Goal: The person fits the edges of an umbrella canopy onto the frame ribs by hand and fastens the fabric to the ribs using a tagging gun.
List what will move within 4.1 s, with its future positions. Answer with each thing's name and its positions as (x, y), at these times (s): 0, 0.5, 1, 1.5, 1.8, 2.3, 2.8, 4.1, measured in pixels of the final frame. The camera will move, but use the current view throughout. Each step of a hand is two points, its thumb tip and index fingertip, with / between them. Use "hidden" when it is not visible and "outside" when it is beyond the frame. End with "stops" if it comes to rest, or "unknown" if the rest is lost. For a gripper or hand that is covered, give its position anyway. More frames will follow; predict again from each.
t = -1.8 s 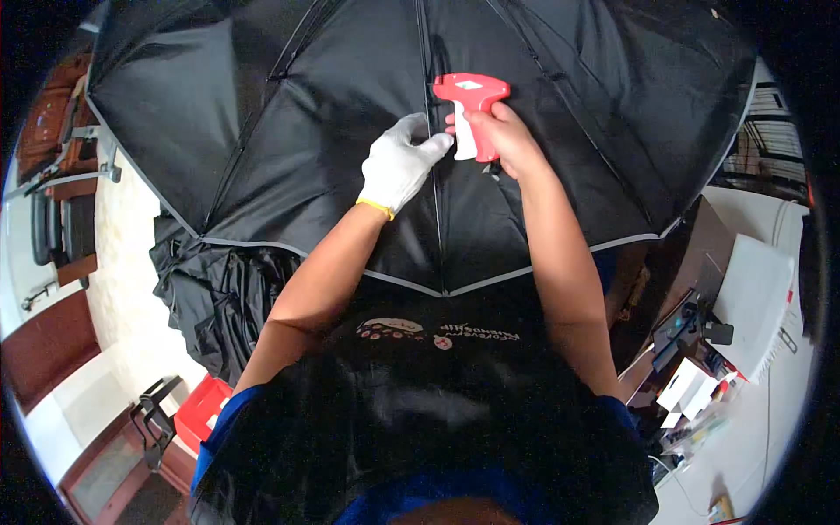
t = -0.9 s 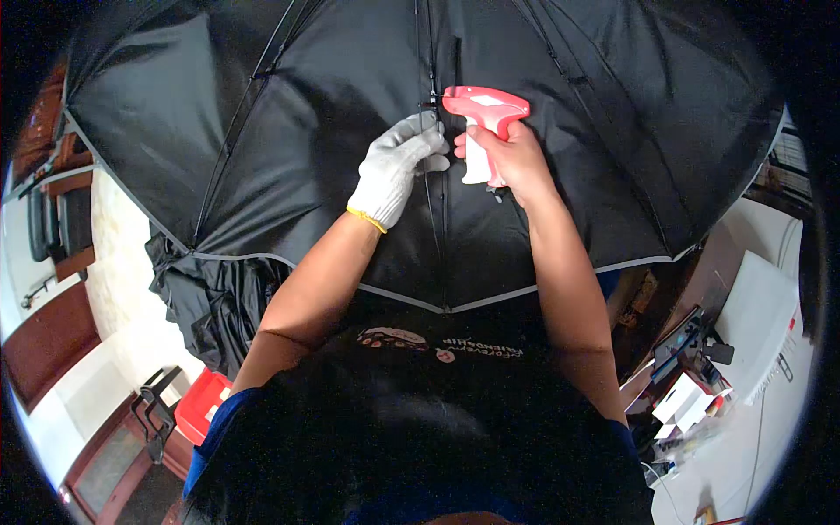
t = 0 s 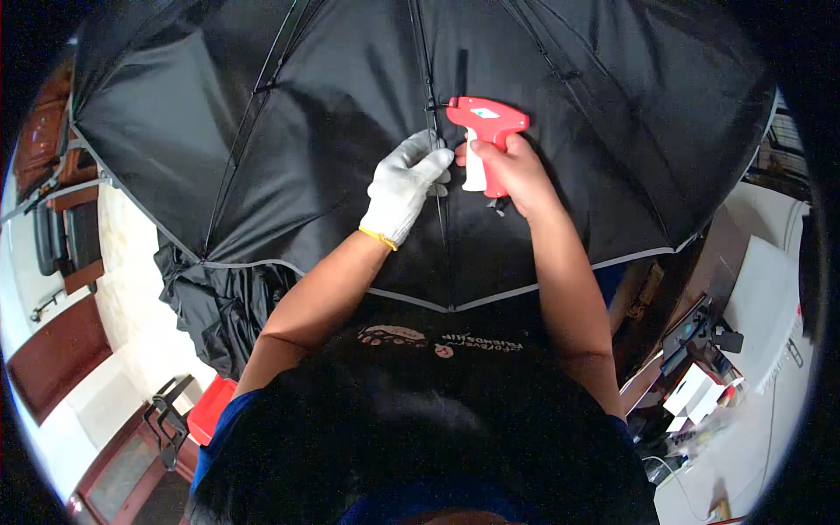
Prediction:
open black umbrella with grey trim: (420, 102) (414, 104) (410, 101) (410, 43) (467, 53) (457, 39) (456, 72) (394, 117)
red and white tagging gun: (490, 135) (482, 140) (477, 136) (525, 155) (742, 290) (712, 260) (704, 286) (490, 331)
left hand: (446, 151)/(436, 139) (438, 146)/(435, 138) (436, 150)/(442, 138) (450, 155)/(420, 118) (588, 205)/(625, 167) (673, 215)/(668, 202) (673, 232)/(671, 220) (238, 84)/(245, 52)
right hand: (473, 142)/(465, 140) (467, 152)/(461, 153) (460, 142)/(453, 142) (506, 164)/(501, 154) (729, 260)/(732, 255) (701, 239)/(706, 236) (695, 267)/(701, 265) (479, 349)/(473, 326)

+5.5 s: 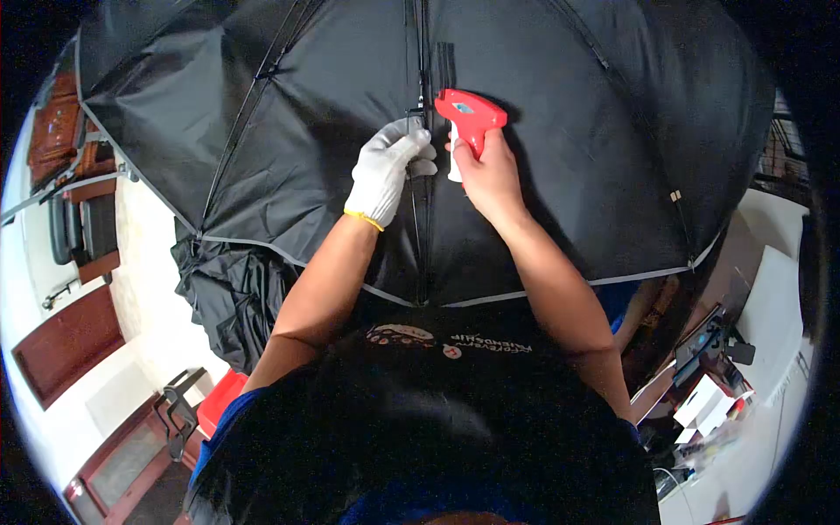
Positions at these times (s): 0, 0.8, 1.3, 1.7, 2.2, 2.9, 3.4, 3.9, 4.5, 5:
open black umbrella with grey trim: (407, 98) (409, 98) (410, 100) (412, 106) (405, 112) (401, 105) (410, 98) (404, 69) (449, 31) (463, 25)
red and white tagging gun: (471, 125) (476, 125) (486, 131) (482, 142) (477, 146) (477, 146) (473, 144) (657, 288) (705, 306) (695, 234)
left hand: (422, 133)/(424, 128) (420, 134)/(429, 128) (433, 148)/(432, 134) (433, 165)/(430, 149) (427, 163)/(427, 149) (427, 163)/(425, 149) (432, 168)/(428, 141) (250, 124)/(258, 85) (483, 163)/(517, 117) (669, 220)/(666, 205)
right hand: (455, 140)/(467, 126) (459, 130)/(456, 128) (468, 137)/(460, 135) (466, 152)/(458, 150) (460, 157)/(454, 151) (458, 152)/(451, 147) (455, 151)/(452, 149) (628, 291)/(630, 247) (705, 285)/(709, 274) (692, 218)/(696, 197)

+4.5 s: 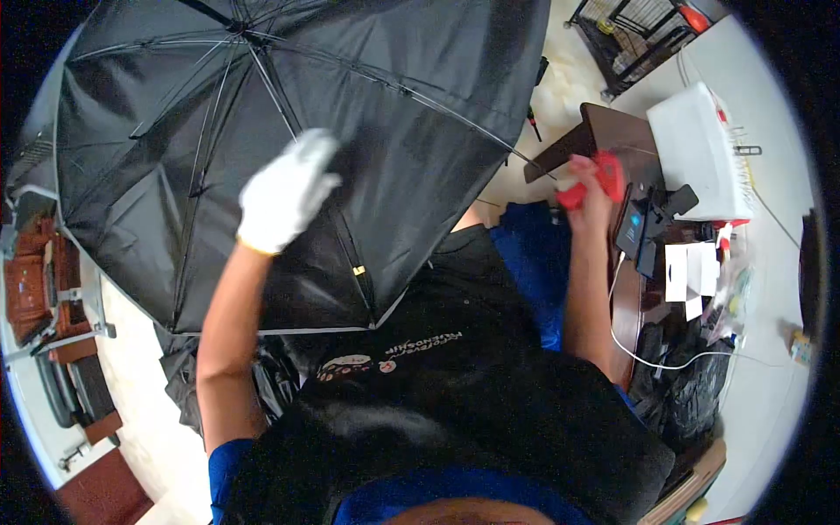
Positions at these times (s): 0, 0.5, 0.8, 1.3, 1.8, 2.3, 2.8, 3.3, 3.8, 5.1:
open black umbrella with grey trim: (276, 118) (288, 111) (292, 115) (296, 116) (322, 151) (301, 179) (299, 182) (295, 181) (300, 156) (362, 69)
red and white tagging gun: (595, 182) (544, 141) (588, 165) (595, 180) (604, 124) (346, 169) (346, 179) (341, 176) (347, 176) (351, 136)
left hand: (329, 179)/(327, 142) (494, 141)/(485, 134) (503, 132)/(496, 127) (506, 142)/(500, 128) (339, 197)/(298, 185) (318, 204)/(316, 200) (315, 204)/(315, 200) (315, 205)/(319, 199) (313, 204)/(315, 199) (305, 238)/(293, 223)
right hand: (580, 168)/(578, 158) (530, 132)/(526, 117) (563, 148)/(580, 139) (572, 156)/(582, 156) (587, 108)/(566, 88) (340, 172)/(333, 172) (336, 190)/(337, 184) (332, 184)/(330, 185) (339, 173)/(332, 181) (346, 150)/(338, 154)

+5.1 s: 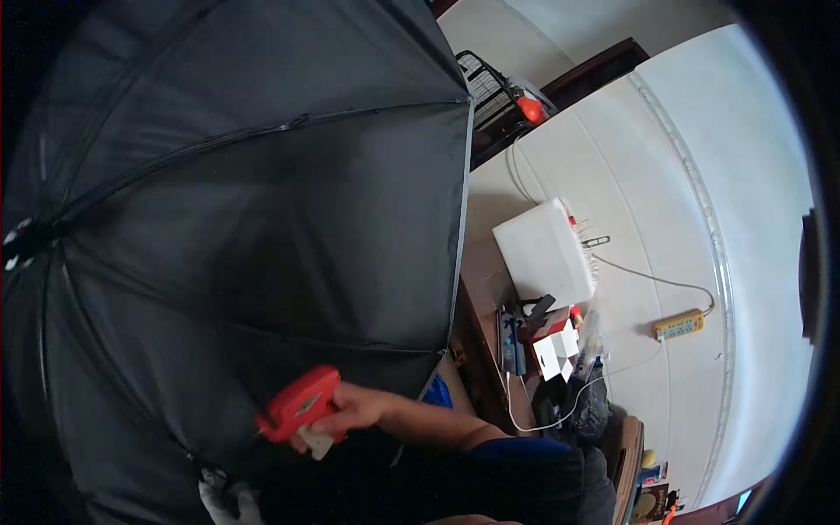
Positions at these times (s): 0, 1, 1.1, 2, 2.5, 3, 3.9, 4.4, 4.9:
open black umbrella with grey trim: (223, 243) (262, 207) (259, 206) (253, 223) (222, 431) (229, 455) (218, 452) (212, 450) (248, 471)
red and white tagging gun: (302, 407) (293, 395) (293, 396) (300, 383) (297, 396) (277, 433) (278, 436) (274, 438) (415, 458)
left hand: (237, 493)/(210, 477) (255, 457)/(229, 441) (256, 456)/(231, 439) (235, 462)/(211, 444) (270, 478)/(242, 462) (262, 473)/(247, 460) (259, 472)/(245, 460) (263, 474)/(248, 456) outside/(207, 516)
right hand: (314, 433)/(292, 432) (302, 420)/(276, 413) (301, 421)/(275, 412) (309, 404)/(290, 411) (294, 418)/(274, 415) (278, 452)/(266, 446) (278, 456)/(266, 449) (272, 453)/(265, 452) (412, 478)/(375, 467)

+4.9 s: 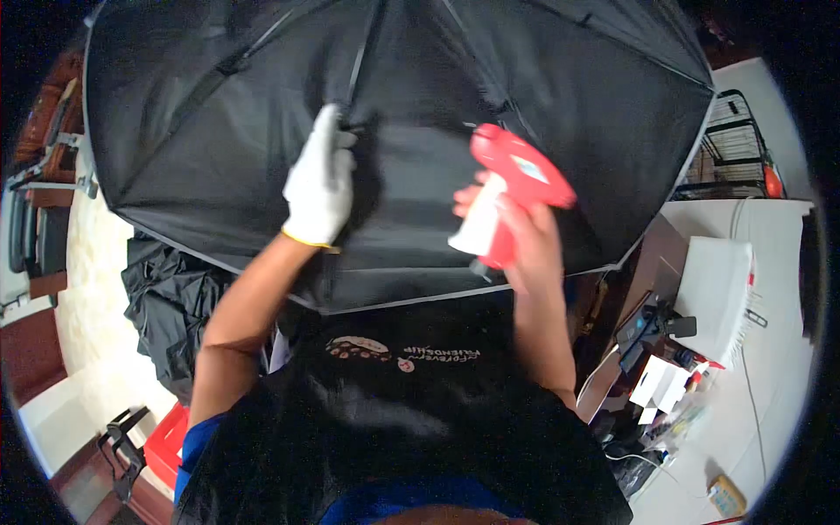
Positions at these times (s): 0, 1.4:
open black umbrella with grey trim: (394, 118) (366, 139)
red and white tagging gun: (512, 190) (422, 161)
left hand: (340, 153)/(335, 112) (384, 164)/(381, 161)
right hand: (495, 196)/(478, 175) (410, 171)/(410, 161)

